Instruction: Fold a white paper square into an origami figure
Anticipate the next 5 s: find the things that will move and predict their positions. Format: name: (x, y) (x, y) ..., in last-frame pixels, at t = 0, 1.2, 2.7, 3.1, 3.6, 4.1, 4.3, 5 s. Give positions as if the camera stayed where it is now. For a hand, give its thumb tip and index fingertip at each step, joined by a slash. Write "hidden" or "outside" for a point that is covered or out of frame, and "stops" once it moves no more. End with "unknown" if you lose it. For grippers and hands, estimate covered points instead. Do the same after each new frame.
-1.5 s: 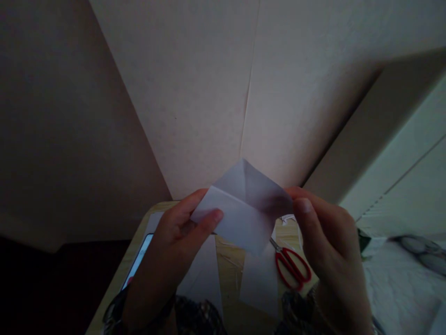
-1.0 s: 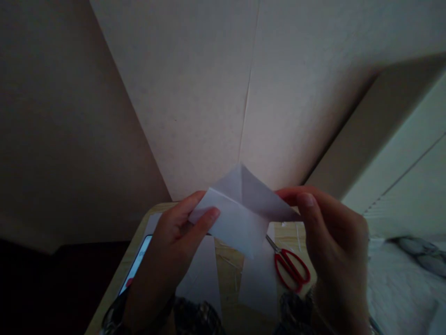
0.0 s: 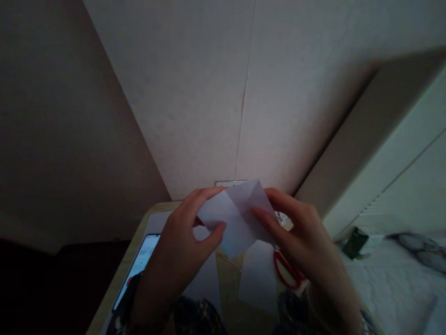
creased white origami paper: (237, 214) (229, 205) (226, 207) (229, 209) (243, 222) (254, 205) (252, 209) (238, 225)
left hand: (225, 218)/(224, 191) (220, 196)/(211, 191) (218, 203)/(226, 193) (216, 210)/(232, 205) (230, 221)/(247, 211) (221, 208)/(222, 204) (217, 207)/(227, 212) (215, 209)/(231, 210)
right hand: (251, 205)/(242, 206) (249, 207)/(250, 220) (252, 209)/(255, 196) (258, 205)/(253, 200) (251, 206)/(264, 192) (269, 191)/(288, 195) (267, 195)/(283, 200) (247, 209)/(250, 209)

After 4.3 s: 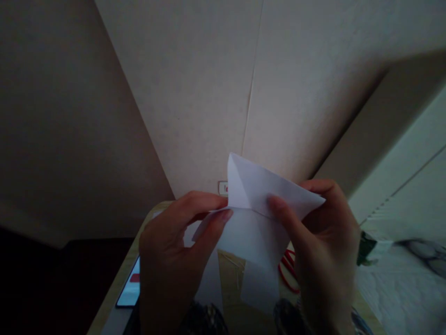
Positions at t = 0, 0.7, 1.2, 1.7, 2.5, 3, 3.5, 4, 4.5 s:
creased white origami paper: (256, 210) (243, 226) (241, 240) (246, 246) (276, 239) (266, 231) (250, 222) (231, 229) (237, 233)
left hand: (221, 207)/(232, 213) (220, 209)/(236, 211) (220, 205)/(225, 192) (233, 213)/(237, 191) (262, 251)/(265, 210) (256, 237)/(264, 237) (227, 207)/(232, 219) (216, 199)/(222, 211) (240, 225)/(240, 212)
right hand: (272, 196)/(288, 202) (251, 210)/(255, 210) (249, 214)/(251, 216) (248, 213)/(251, 215) (276, 203)/(281, 217) (273, 203)/(277, 221) (257, 212)/(260, 221) (254, 228)/(251, 239) (249, 227)/(243, 240)

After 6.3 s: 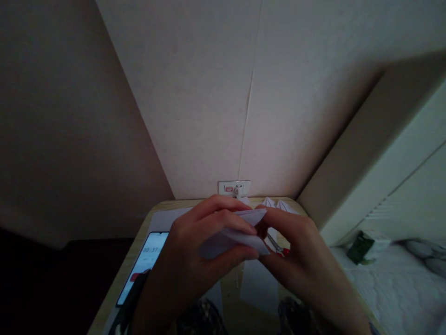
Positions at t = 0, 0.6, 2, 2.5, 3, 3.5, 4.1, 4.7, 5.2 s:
creased white origami paper: (237, 236) (230, 250) (237, 256) (234, 256) (236, 256) (236, 255) (245, 260) (259, 262) (259, 260)
left hand: (262, 246)/(256, 239) (233, 217)/(246, 229) (243, 215)/(242, 221) (236, 207)/(240, 203) (263, 241)/(260, 224) (236, 216)/(249, 220) (241, 219)/(225, 187) (242, 217)/(246, 221) (242, 219)/(251, 217)
right hand: (251, 239)/(251, 251) (253, 234)/(250, 247) (248, 221)/(246, 233) (248, 220)/(246, 224) (249, 221)/(249, 226) (248, 222)/(242, 230) (241, 222)/(243, 232) (250, 222)/(253, 226) (256, 220)/(264, 227)

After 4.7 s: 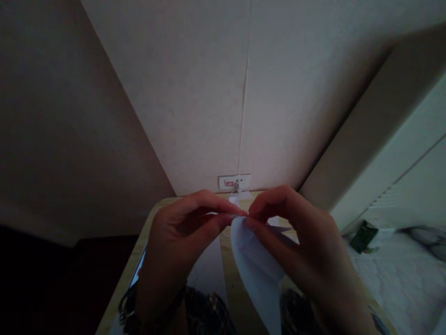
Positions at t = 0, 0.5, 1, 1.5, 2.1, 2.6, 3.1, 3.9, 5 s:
creased white origami paper: (256, 256) (257, 254) (260, 252) (261, 229) (248, 221) (232, 218) (228, 235) (230, 231) (235, 228)
left hand: (239, 212)/(242, 216) (239, 213)/(247, 212) (247, 217)/(247, 208) (264, 244)/(255, 188) (238, 201)/(236, 200) (222, 201)/(231, 201) (237, 218)/(246, 212) (232, 219)/(245, 223) (240, 216)/(245, 204)
right hand: (248, 216)/(250, 221) (254, 214)/(261, 221) (251, 212)/(258, 220) (264, 201)/(275, 204) (258, 213)/(275, 180) (260, 215)/(260, 199) (253, 219)/(249, 217) (251, 218)/(243, 240) (257, 209)/(265, 234)

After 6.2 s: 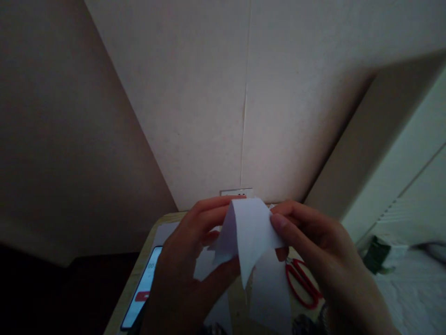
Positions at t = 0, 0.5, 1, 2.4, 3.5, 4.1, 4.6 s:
creased white origami paper: (247, 234) (234, 244) (225, 237) (245, 213) (230, 242) (233, 257) (237, 256)
left hand: (253, 250)/(251, 214) (250, 242)/(237, 215) (215, 229)/(222, 224) unknown
right hand: (264, 213)/(266, 237) (250, 225)/(253, 252) (246, 231)/(238, 219) (252, 227)/(256, 218) (247, 236)/(242, 233) (247, 229)/(248, 238) (248, 232)/(251, 239)

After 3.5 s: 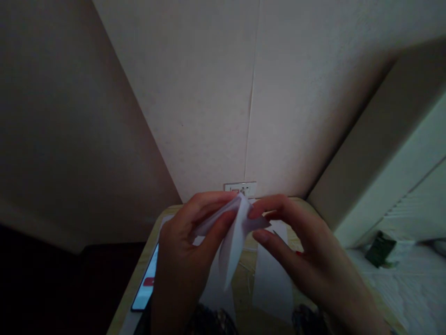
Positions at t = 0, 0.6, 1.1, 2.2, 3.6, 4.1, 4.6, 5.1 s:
creased white origami paper: (236, 231) (238, 245) (243, 244) (238, 252) (255, 235) (244, 221) (274, 223) (254, 208)
left hand: (235, 206)/(238, 201) (243, 212)/(251, 217) (242, 215)/(248, 225) (243, 215)/(257, 223) (248, 262)/(232, 197) (238, 211)/(212, 172) (248, 213)/(249, 195) (243, 219)/(249, 194)
right hand: (252, 225)/(248, 222) (252, 219)/(254, 227) (254, 221)/(257, 228) (247, 229)/(252, 246) (256, 218)/(261, 218) (253, 216)/(259, 218) (271, 209)/(277, 208) (265, 212)/(261, 214)

